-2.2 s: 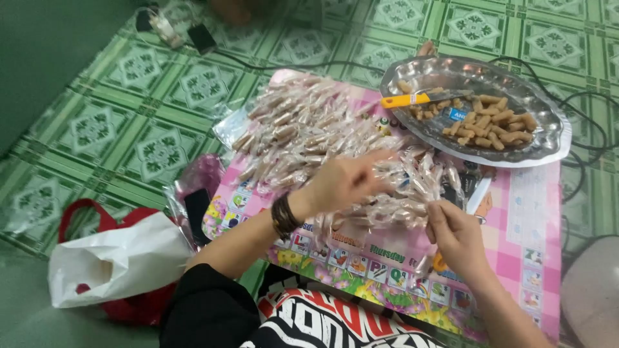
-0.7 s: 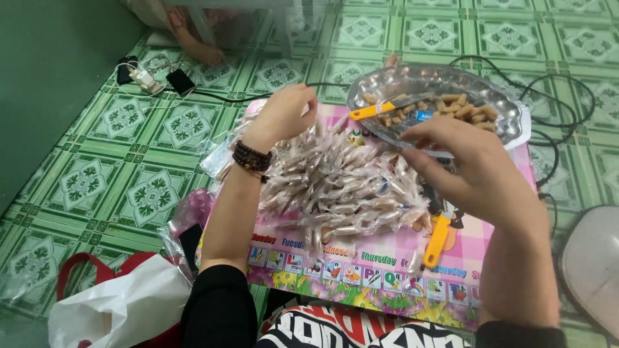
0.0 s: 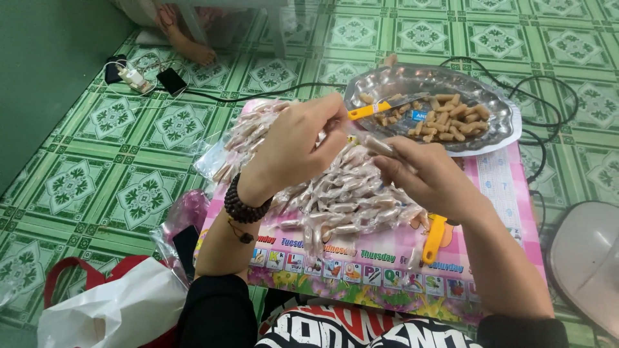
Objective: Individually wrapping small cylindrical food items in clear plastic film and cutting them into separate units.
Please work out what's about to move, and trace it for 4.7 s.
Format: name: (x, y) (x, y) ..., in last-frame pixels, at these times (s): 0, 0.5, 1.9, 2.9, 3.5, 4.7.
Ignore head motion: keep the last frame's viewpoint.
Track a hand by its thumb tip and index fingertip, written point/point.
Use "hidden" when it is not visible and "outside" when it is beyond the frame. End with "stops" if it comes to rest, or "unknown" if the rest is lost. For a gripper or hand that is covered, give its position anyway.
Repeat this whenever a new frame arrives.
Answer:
plastic-wrapped candy roll: (378, 146) (387, 151) (390, 158) (411, 173) (386, 150) (397, 157)
left hand: (340, 130)/(338, 128) (368, 151)/(379, 130) (380, 163)/(367, 158) (390, 171)/(399, 172) (365, 144)/(358, 164) (377, 148)/(373, 123)
right hand: (380, 166)/(376, 162) (397, 169)/(380, 130) (405, 179)/(397, 170) (433, 172)/(426, 205) (402, 160)/(398, 140) (414, 165)/(403, 163)

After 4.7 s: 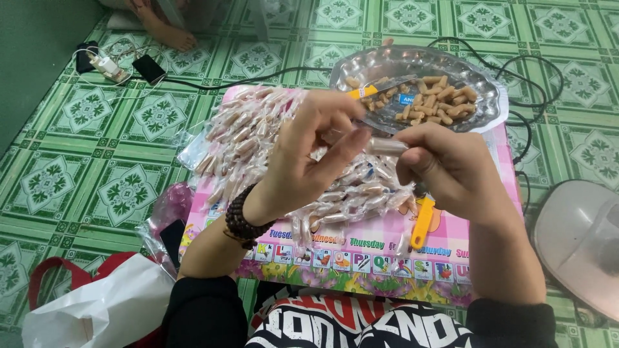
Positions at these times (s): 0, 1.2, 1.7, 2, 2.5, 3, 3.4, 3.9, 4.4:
plastic-wrapped candy roll: (387, 146) (380, 134) (400, 141) (384, 148) (388, 131) (394, 150) (383, 163) (383, 133) (394, 163)
left hand: (366, 137)/(361, 111) (359, 120)/(363, 125) (381, 163)/(381, 141) (363, 147)/(355, 154) (368, 135)/(374, 121) (378, 154)/(379, 152) (361, 145)/(356, 159) (365, 121)/(371, 92) (375, 161)/(377, 153)
right hand: (404, 154)/(393, 152) (395, 138)/(390, 127) (422, 121)/(402, 155) (409, 150)/(391, 111) (404, 140)/(402, 118) (420, 141)/(396, 152) (405, 183)/(386, 137) (403, 136)/(393, 131) (414, 150)/(394, 178)

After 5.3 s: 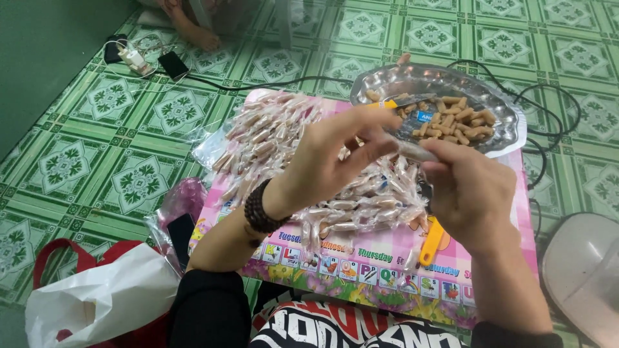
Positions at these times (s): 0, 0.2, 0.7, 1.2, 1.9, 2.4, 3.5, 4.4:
plastic-wrapped candy roll: (414, 151) (423, 159) (414, 184) hidden hidden hidden hidden hidden
plastic-wrapped candy roll: hidden hidden hidden hidden hidden (376, 156) (400, 163) (272, 81)
left hand: (392, 150)/(397, 121) (399, 173)/(406, 157) (391, 178)/(386, 181) (361, 117)/(338, 141) (301, 128)/(290, 130) (377, 163)/(386, 144) (382, 159)/(388, 145) (274, 77)/(264, 71)
right hand: (426, 157)/(431, 144) (448, 154)/(424, 154) (436, 188)/(422, 152) (387, 169)/(380, 147) (386, 180)/(378, 155) (392, 176)/(390, 156) (422, 181)/(408, 180) (399, 166)/(396, 159)

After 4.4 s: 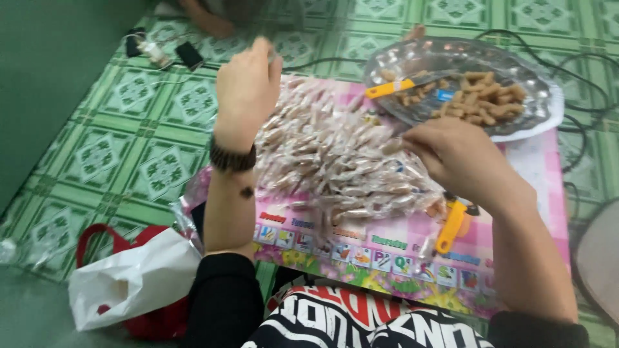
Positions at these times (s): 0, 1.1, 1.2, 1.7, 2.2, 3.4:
plastic-wrapped candy roll: hidden (280, 73) (294, 62) (402, 109) (405, 124) hidden
left hand: (276, 63)/(266, 56) (277, 75)/(271, 75) (289, 68)/(283, 65) (376, 118)/(381, 111) (405, 147)/(408, 122) (279, 65)/(277, 68)
right hand: (411, 150)/(408, 142) (550, 89)/(567, 45) (550, 92)/(577, 37) (500, 80)/(463, 133) (415, 146)/(414, 117) (456, 148)/(451, 131)

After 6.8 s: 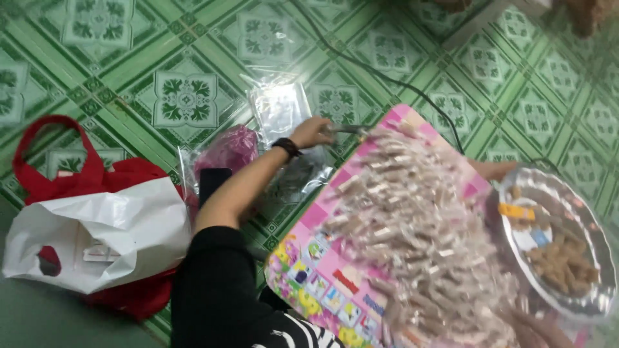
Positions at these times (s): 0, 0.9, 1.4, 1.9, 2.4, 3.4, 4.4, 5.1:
left hand: (331, 138)/(330, 128) (419, 157)/(422, 136) (195, 132)/(176, 117) (182, 140)/(161, 122) (175, 100)/(166, 74) (534, 255)/(538, 247) outside outside
right hand: (541, 342)/(547, 327) outside outside unknown

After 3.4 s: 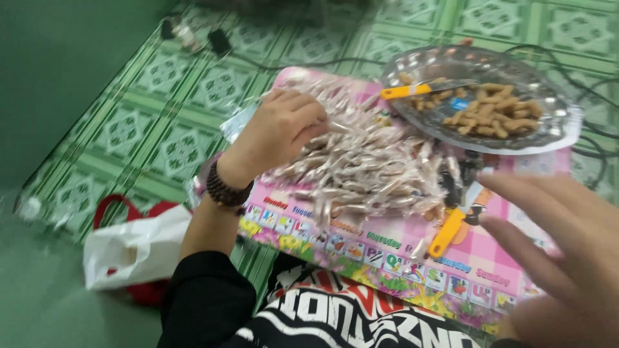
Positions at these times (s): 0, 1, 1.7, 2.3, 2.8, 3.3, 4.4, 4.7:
candy roll in loose clear film: hidden (443, 123) (454, 125) (455, 119) (445, 126) (457, 111) (458, 111) (464, 109)
left hand: (329, 130)/(322, 123) (426, 138)/(430, 113) (425, 124)/(433, 108) (429, 122)/(431, 101) (424, 129)/(427, 113) (442, 123)/(452, 113) (447, 111)/(449, 108) (445, 103)/(449, 97)
right hand: (486, 273)/(486, 200) (464, 124)/(478, 104) (455, 131)/(465, 91) (450, 129)/(455, 100) (457, 129)/(458, 118) (466, 118)/(460, 111) (503, 107)/(455, 93) (464, 127)/(456, 91)

